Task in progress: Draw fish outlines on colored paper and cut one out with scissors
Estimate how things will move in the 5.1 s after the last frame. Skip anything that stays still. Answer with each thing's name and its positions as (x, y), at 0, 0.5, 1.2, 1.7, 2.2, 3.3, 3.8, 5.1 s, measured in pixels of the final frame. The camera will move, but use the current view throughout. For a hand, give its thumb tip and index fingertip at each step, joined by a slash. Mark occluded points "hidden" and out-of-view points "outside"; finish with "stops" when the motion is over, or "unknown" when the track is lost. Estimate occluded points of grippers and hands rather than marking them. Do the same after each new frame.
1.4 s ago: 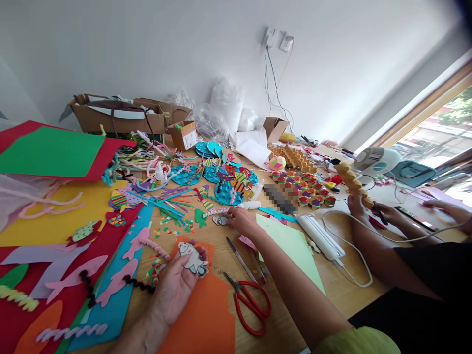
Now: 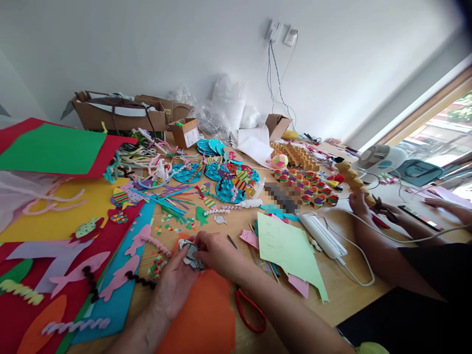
stack of white paper fish templates: (192, 256) (195, 258) (195, 258) (196, 258) (194, 257) (187, 243) (190, 228) (189, 186)
small white paper fish template: (220, 219) (220, 219) (214, 222) (213, 219) (212, 225) (189, 243) (190, 228) hidden
left hand: (190, 244)/(194, 239) (196, 253)/(195, 240) (195, 252)/(194, 242) (197, 252)/(196, 242) (192, 248)/(193, 240) (189, 239)/(189, 232) (182, 235)/(186, 234) (179, 207)/(177, 204)
right hand: (197, 259)/(189, 252) (221, 220)/(223, 217) (222, 223)/(219, 221) (214, 221)/(217, 218) (214, 224)/(217, 225) (196, 249)/(191, 253) (201, 231)/(199, 236) (191, 187)/(193, 183)

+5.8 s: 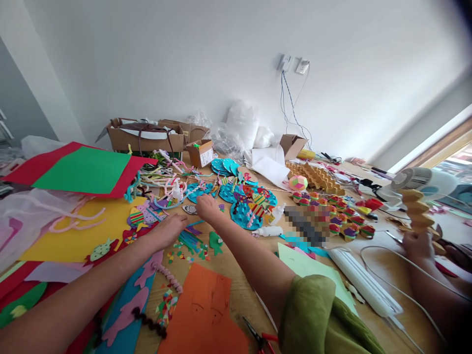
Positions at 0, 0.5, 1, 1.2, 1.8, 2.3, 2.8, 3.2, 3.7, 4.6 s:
red-handled scissors: (264, 341) (264, 341) outside outside (260, 324) (275, 325) stops
left hand: (178, 228)/(188, 230) (198, 238)/(193, 246) unknown
right hand: (195, 209)/(196, 204) (259, 309)/(260, 312) outside outside (264, 324)/(264, 328) (218, 299)/(215, 303) (166, 277)/(175, 275) (158, 271)/(173, 275) (164, 259)/(162, 253) (151, 258)/(154, 259)

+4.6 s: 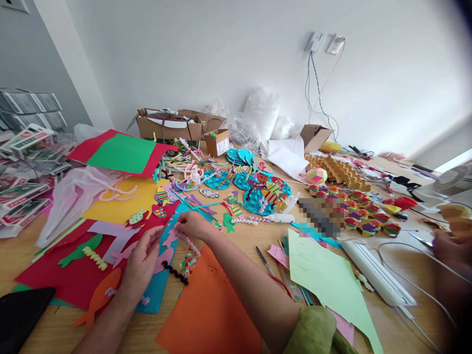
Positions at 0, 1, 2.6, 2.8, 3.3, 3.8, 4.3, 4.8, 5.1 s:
pink paper fish with pink pipe-cleaner coil: (176, 235) (176, 234) (178, 229) (179, 229) (182, 229) (183, 224) (195, 231) (205, 234) (211, 233)
left hand: (163, 241)/(162, 229) (169, 241)/(169, 225) (180, 225)/(180, 219) (181, 225)/(181, 219) (183, 226)/(183, 220) (180, 222)/(180, 213) (180, 217)/(178, 205) (165, 223)/(167, 214) (164, 252)/(167, 245)
right hand: (175, 227)/(177, 228) (179, 230)/(181, 230) (178, 239)/(189, 240) (177, 239)/(188, 241) (178, 235)/(189, 244) (186, 231)/(191, 234) (190, 232)/(193, 234) (201, 229)/(201, 231) (205, 231)/(208, 232)

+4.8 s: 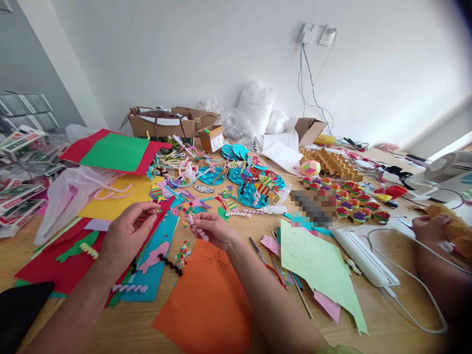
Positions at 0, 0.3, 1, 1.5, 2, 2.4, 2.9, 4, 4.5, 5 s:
pink paper fish with pink pipe-cleaner coil: (190, 222) (198, 221) (175, 221) stops
pink paper fish with dark brown pipe-cleaner coil: (158, 257) (158, 257) (159, 254) (152, 256) (157, 255) (159, 250) (171, 223) (155, 255) (162, 256) (162, 256)
left hand: (157, 217)/(159, 209) (159, 245)/(162, 239) (159, 244)/(164, 245) (156, 245)/(157, 250) (156, 246)/(157, 249) (160, 239)/(160, 242) (147, 211)/(146, 204) (142, 228)/(142, 219) (83, 212)/(83, 201) (105, 212)/(110, 209)
right hand: (192, 221)/(193, 224) (197, 223)/(200, 225) (184, 222)/(186, 224) (179, 236)/(175, 236) (172, 246)/(164, 249) (174, 250)/(171, 249) (184, 225)/(183, 227) (168, 254)/(163, 254) (234, 221)/(229, 218) (239, 226)/(235, 222)

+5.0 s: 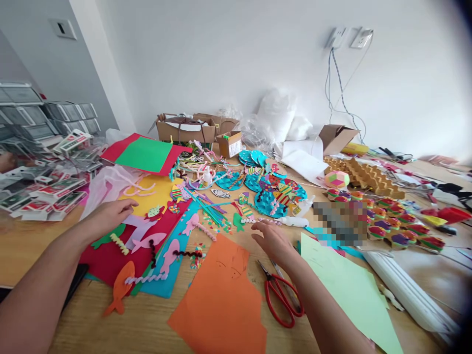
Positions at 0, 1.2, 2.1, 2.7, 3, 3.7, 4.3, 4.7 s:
right hand: (255, 234)/(251, 230) (248, 222)/(244, 221) (245, 221)/(246, 218) (247, 227)/(249, 222) (246, 229)/(249, 224) stops

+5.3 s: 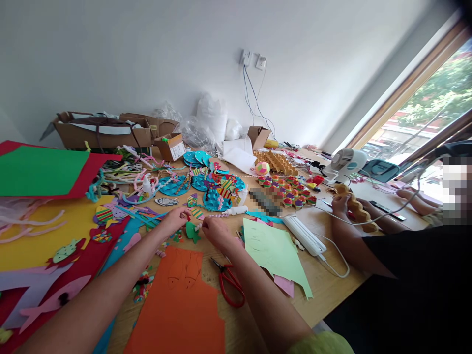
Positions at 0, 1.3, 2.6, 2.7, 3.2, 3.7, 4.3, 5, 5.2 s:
red-handled scissors: (229, 280) (229, 280) (229, 280) (229, 280) (229, 280) (227, 277) (239, 273) (235, 263) hidden
orange paper sheet with fish outlines: (178, 304) (178, 304) (178, 304) (178, 304) (174, 320) (190, 327) (183, 307) (191, 290) hidden
left hand: (193, 215)/(193, 214) (188, 216)/(187, 208) (142, 324)/(147, 298) (144, 324)/(149, 299) (157, 296)/(159, 283) (169, 310)/(176, 286) (161, 288)/(169, 281) unknown
right hand: (200, 230)/(202, 225) (207, 224)/(208, 220) (217, 300)/(209, 289) (215, 302)/(209, 292) (214, 301)/(211, 299) (237, 288)/(230, 279) (243, 279)/(241, 272) (222, 277)/(228, 270) (227, 278)/(230, 264)

